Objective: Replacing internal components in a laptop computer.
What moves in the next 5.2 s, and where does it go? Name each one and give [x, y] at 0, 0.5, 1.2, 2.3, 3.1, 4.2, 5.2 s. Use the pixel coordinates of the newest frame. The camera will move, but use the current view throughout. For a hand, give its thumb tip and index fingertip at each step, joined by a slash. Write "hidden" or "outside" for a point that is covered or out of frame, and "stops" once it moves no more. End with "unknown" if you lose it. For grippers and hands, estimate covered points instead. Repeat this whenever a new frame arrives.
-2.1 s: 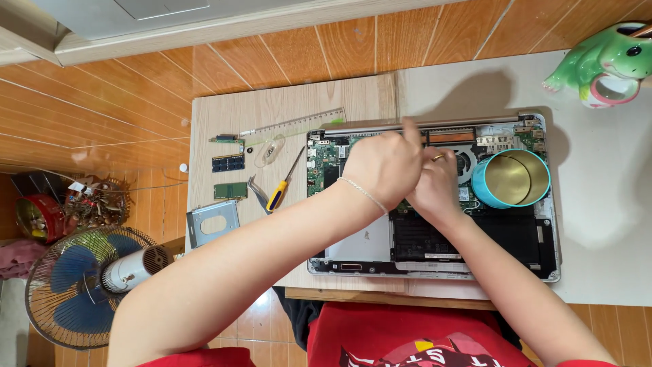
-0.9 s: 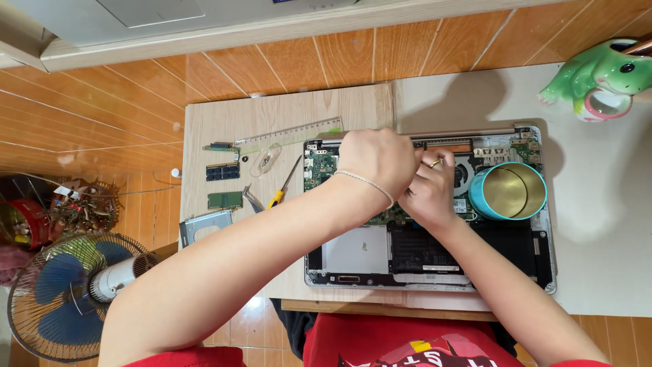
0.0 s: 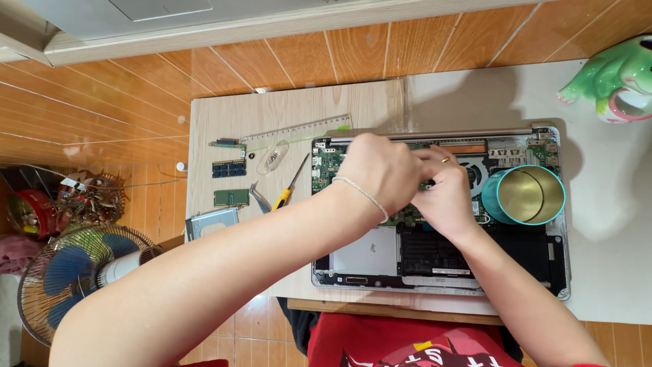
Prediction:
teal tin can: [525, 195] [525, 195] [525, 195] [520, 198] [622, 187] [616, 186] [616, 186]
yellow and red screwdriver: hidden hidden hidden [393, 279] [420, 280] [414, 275] [413, 270]
left hand: [406, 174]/[404, 184] [415, 180]/[421, 164] [407, 178]/[402, 183] [393, 271]/[386, 266] [416, 274]/[411, 267] [409, 270]/[404, 264] [409, 266]/[403, 261]
right hand: [399, 181]/[406, 173] [411, 187]/[418, 184] [398, 180]/[402, 165] [492, 218]/[541, 169] [579, 184]/[642, 158] [520, 168]/[506, 134] [517, 173]/[508, 144]

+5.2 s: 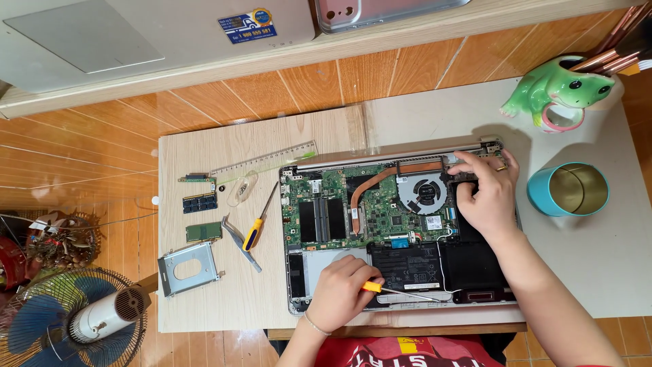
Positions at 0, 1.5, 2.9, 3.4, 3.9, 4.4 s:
yellow and red screwdriver: [382, 288] [312, 287] [275, 238] stops
green RAM module: [204, 231] [204, 231] [203, 228] [188, 219] [354, 318] [345, 218]
left hand: [379, 284]/[373, 279] [317, 281]/[316, 266] [203, 231]/[202, 214] [190, 223]/[187, 220] [329, 319]/[337, 297] [283, 263]/[276, 242]
right hand: [470, 182]/[457, 155] [505, 268]/[540, 255] [408, 281]/[414, 258] [416, 277]/[418, 260] [375, 304]/[370, 282] [356, 225]/[357, 181]

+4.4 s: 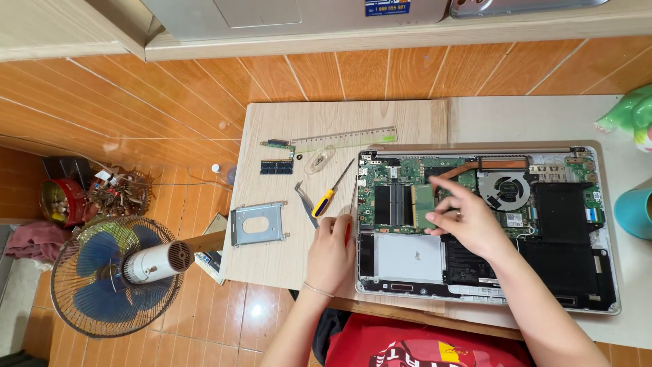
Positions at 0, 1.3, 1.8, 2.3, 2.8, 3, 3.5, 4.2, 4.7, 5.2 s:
yellow and red screwdriver: [350, 216] [337, 219] [343, 206] stops
yellow and black screwdriver: [331, 191] [331, 191] [325, 197] [353, 216] [364, 212] [375, 204] [366, 214] [353, 228] [360, 231] [343, 234]
green RAM module: [423, 206] [411, 204] stops
left hand: [351, 240]/[348, 218] [337, 232]/[331, 218] [323, 209]/[320, 193] [356, 222]/[346, 205] [369, 221]/[380, 201] [375, 220]/[381, 201] [429, 186]/[428, 185] [352, 233]/[352, 220] [360, 239]/[360, 229] [346, 239]/[345, 228]
right hand: [431, 215]/[435, 174] [409, 211]/[416, 187] [401, 236]/[400, 206] [405, 233]/[399, 212] [405, 232]/[399, 209] [405, 231]/[400, 209] [407, 235]/[403, 220] [404, 234]/[402, 209] [412, 234]/[408, 201] [416, 233]/[410, 202]

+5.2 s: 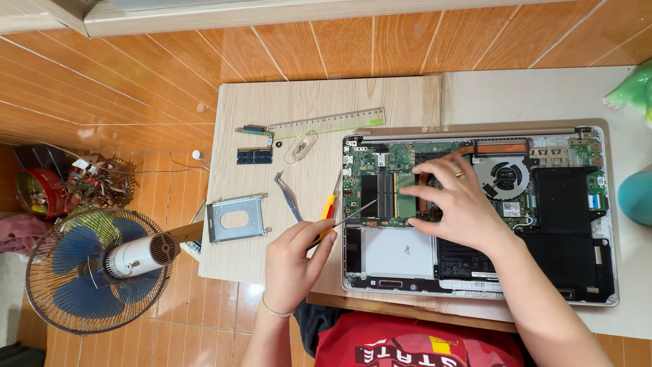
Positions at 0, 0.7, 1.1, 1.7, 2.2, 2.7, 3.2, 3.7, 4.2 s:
yellow and black screwdriver: [331, 228] [337, 231] [338, 230] [342, 208] [359, 216] [363, 217] [371, 220] [365, 216] [371, 217]
left hand: [333, 235]/[332, 222] [338, 237]/[336, 225] [340, 236]/[339, 224] [349, 221]/[343, 203] [360, 224]/[358, 212] [362, 227]/[362, 215] [372, 226]/[368, 215] stops
right hand: [411, 223]/[406, 189] [409, 226]/[401, 209] [405, 224]/[394, 207] [402, 224]/[388, 204] [403, 209]/[408, 186] [401, 212]/[409, 188] [414, 208]/[407, 190] [417, 201]/[413, 175] [404, 204]/[408, 175]

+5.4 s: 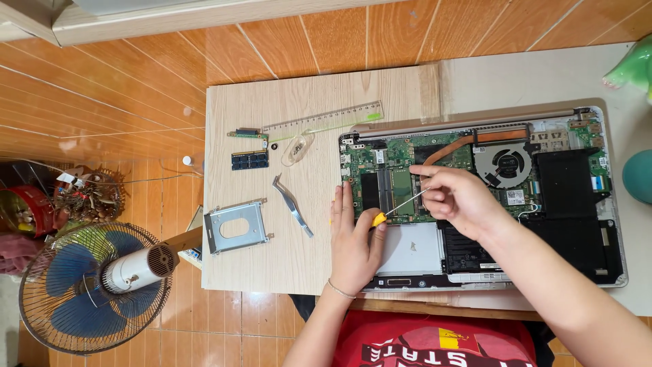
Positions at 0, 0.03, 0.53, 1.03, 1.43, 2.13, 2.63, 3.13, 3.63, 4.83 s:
yellow and black screwdriver: [382, 217] [382, 217] [385, 219] [380, 216] [379, 218] [368, 214] [351, 203] hidden hidden hidden
left hand: [383, 223]/[378, 212] [383, 223]/[378, 212] [385, 225]/[383, 214] [381, 222]/[378, 209] [381, 223]/[379, 212] [363, 225]/[363, 205] [366, 207]/[368, 190] [373, 184]/[371, 180] [369, 171]/[367, 173] [385, 207]/[379, 202]
right hand: [429, 185]/[414, 168] [431, 182]/[413, 168] [435, 195]/[410, 172] [424, 240]/[417, 197] [429, 247]/[417, 206] [428, 237]/[417, 204] [408, 194]/[410, 168] stops

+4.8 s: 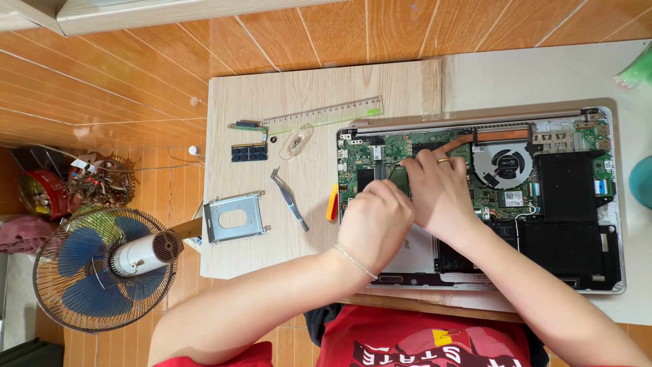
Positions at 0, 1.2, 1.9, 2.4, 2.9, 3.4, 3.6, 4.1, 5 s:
yellow and black screwdriver: hidden hidden [357, 148] [356, 167] [358, 167] [363, 171] [363, 170] hidden hidden
left hand: [378, 202]/[373, 197] [381, 123]/[387, 122] [360, 156]/[365, 147] [359, 171]/[359, 157] [359, 171]/[359, 157] [364, 174]/[366, 162] [364, 174]/[366, 162] [361, 186]/[359, 181] [374, 171]/[373, 171]
right hand: [401, 188]/[406, 163] [397, 209]/[415, 167] [404, 183]/[414, 186] [400, 184]/[414, 183] [400, 196]/[397, 178] [400, 200]/[395, 178] [402, 202]/[393, 182] [403, 201]/[394, 175] [404, 201]/[396, 177]

